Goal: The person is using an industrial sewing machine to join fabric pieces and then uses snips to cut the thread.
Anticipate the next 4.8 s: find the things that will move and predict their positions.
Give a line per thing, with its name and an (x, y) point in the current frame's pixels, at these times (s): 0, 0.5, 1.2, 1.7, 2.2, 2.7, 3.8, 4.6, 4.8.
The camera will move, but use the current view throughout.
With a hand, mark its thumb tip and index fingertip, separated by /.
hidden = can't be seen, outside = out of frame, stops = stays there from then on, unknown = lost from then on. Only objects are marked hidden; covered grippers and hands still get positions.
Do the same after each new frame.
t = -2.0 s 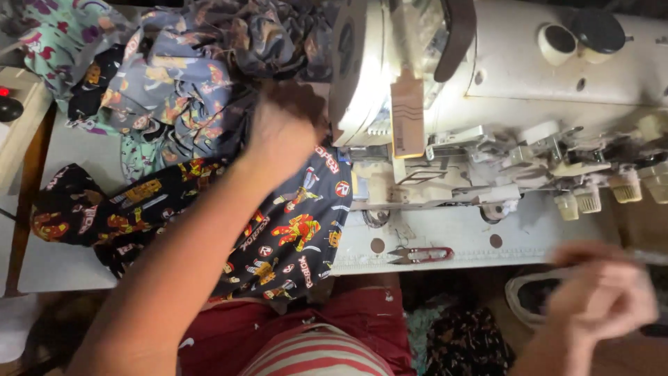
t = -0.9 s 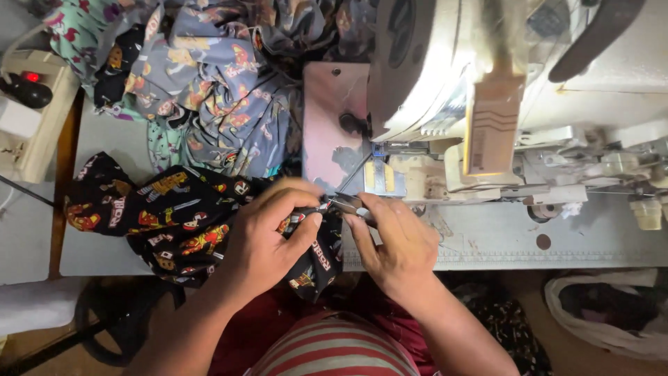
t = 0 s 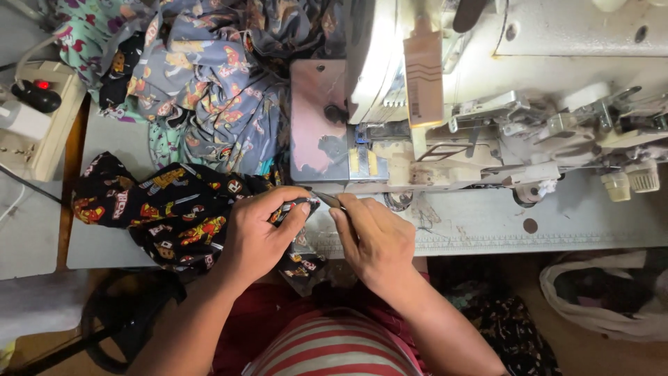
black cartoon-print garment: (193, 214) (178, 227) (175, 237) (167, 242) (165, 239) (158, 243) outside outside outside
red-handled thread snips: (334, 203) (347, 263) (362, 243) (355, 251) (349, 260) (335, 263) (497, 237) stops
left hand: (304, 204)/(310, 200) (290, 259)/(295, 275) (304, 270)/(329, 261) (310, 275)/(334, 262) (285, 261)/(294, 231) (277, 259)/(281, 226) (267, 343)/(258, 339) outside/(290, 344) outside/(336, 355)
right hand: (333, 209)/(335, 197) (310, 273)/(310, 251) (351, 256)/(349, 250) (326, 271)/(346, 276) (323, 269)/(319, 248) (315, 280)/(320, 272) outside/(371, 274) outside/(334, 352) outside/(344, 342)

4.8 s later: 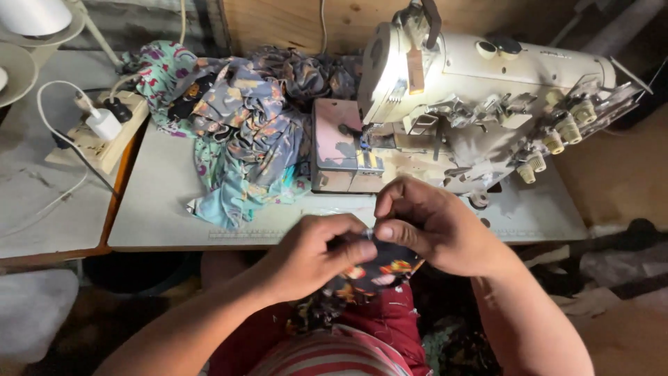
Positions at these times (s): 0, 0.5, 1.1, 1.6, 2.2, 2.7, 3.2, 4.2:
black cartoon-print garment: (360, 280) (326, 257) (273, 167) (310, 198) (312, 193) (314, 192) (311, 173) (293, 208)
left hand: (367, 247)/(366, 243) (312, 227)/(316, 218) (302, 76)/(302, 74) (346, 132)/(347, 131) (353, 132)/(356, 127) (355, 112)/(355, 114) (319, 174)/(290, 137) (207, 262)/(219, 210)
right hand: (377, 240)/(375, 222) (387, 245)/(383, 248) (325, 189)/(320, 199) (374, 225)/(367, 237) (362, 225)/(358, 224) (361, 224)/(355, 222) (375, 195)/(367, 197) (366, 244)/(364, 248)

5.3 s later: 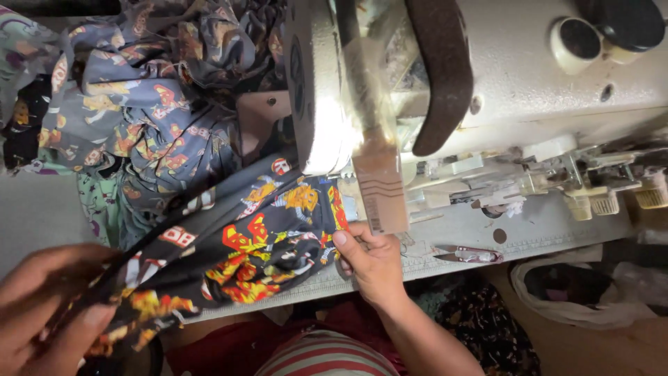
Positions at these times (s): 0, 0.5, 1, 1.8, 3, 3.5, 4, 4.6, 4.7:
black cartoon-print garment: (224, 256) (209, 254) (215, 274) (192, 238) (221, 227) (195, 242) (191, 241) (258, 192) (263, 188)
red-handled thread snips: (469, 255) (469, 255) (469, 255) (469, 255) (469, 255) (469, 255) (469, 255) (449, 271) (449, 271)
left hand: (100, 303)/(110, 260) (88, 288)/(100, 250) (82, 325)/(75, 279) (47, 224)/(78, 208) (119, 259)/(127, 238) (297, 165)/(292, 144) (313, 151)/(297, 147) (275, 78)/(274, 89) (277, 68)/(272, 88)
right hand: (337, 237)/(336, 244) (333, 254)/(328, 246) (345, 296)/(340, 291) (331, 250)/(334, 256) (334, 218)/(333, 247) (581, 260)/(559, 261) outside (443, 272)/(441, 256) (442, 271)/(439, 256)

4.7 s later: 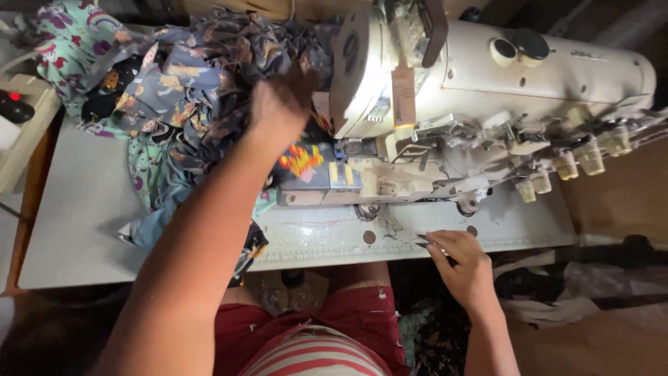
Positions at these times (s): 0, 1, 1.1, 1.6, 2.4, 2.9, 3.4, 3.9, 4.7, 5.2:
black cartoon-print garment: (287, 169) (214, 203) (204, 203) (212, 208) (208, 216) (219, 215) (224, 211) (218, 208) (236, 219) (243, 221)
red-handled thread snips: (436, 245) (340, 190) (332, 183) (320, 185) (341, 219) (328, 215) (353, 222) (337, 241) (343, 240) (344, 230)
left hand: (316, 73)/(306, 92) (308, 184)/(294, 190) (286, 175)/(280, 193) (271, 199)/(274, 209) (286, 214)/(288, 211) (287, 224)/(291, 226) (280, 231)/(287, 237) (290, 204)/(288, 203) (318, 230)/(323, 221) (320, 213)/(322, 218)
right hand: (431, 248)/(428, 235) (341, 201)/(348, 178) (331, 193)/(336, 172) (318, 188)/(316, 174) (312, 224)/(331, 195) (327, 224)/(328, 210) (332, 228)/(335, 215) (306, 238)/(329, 205) (320, 247)/(315, 247) (328, 233)/(349, 220)

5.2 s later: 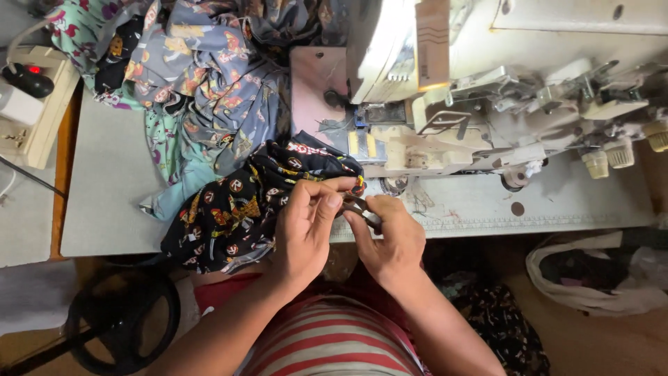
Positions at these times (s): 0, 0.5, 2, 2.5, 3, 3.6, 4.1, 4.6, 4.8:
black cartoon-print garment: (250, 204) (429, 254) hidden hidden hidden hidden hidden hidden hidden
red-handled thread snips: (362, 212) hidden (452, 200) stops
grey cartoon-print garment: (183, 54) hidden outside outside (154, 164) (232, 175) (227, 182) (230, 171) (239, 171)
left hand: (334, 195)/(337, 200) (376, 365)/(380, 352) unknown
right hand: (346, 214)/(369, 200) (506, 267)/(529, 279) outside/(213, 285) outside/(208, 363) (288, 270)/(295, 262) (339, 280)/(333, 254) (379, 254)/(379, 249) (448, 200)/(449, 193) (457, 202)/(453, 193)

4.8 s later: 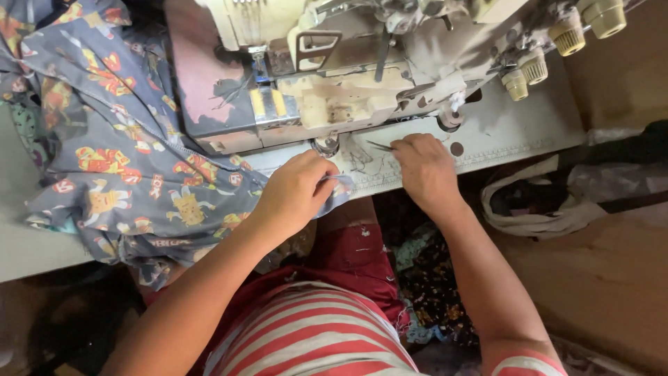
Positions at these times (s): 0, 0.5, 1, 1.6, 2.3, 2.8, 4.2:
red-handled thread snips: (397, 150) (379, 209) (378, 176) (411, 135) stops
grey cartoon-print garment: (136, 157) (136, 155) (133, 162) (191, 212) (207, 232) (146, 194) (126, 211)
left hand: (333, 180)/(331, 177) (323, 185)/(327, 184) (321, 194)/(326, 192) (289, 308)/(260, 301) (221, 273)/(188, 271) (236, 279)/(217, 299) (228, 294)/(233, 285)
right hand: (399, 153)/(393, 145) (363, 211)/(374, 199) (377, 180)/(376, 173) (287, 283)/(293, 280) (259, 293)/(258, 280) (283, 267)/(286, 255) (272, 300)/(274, 308)

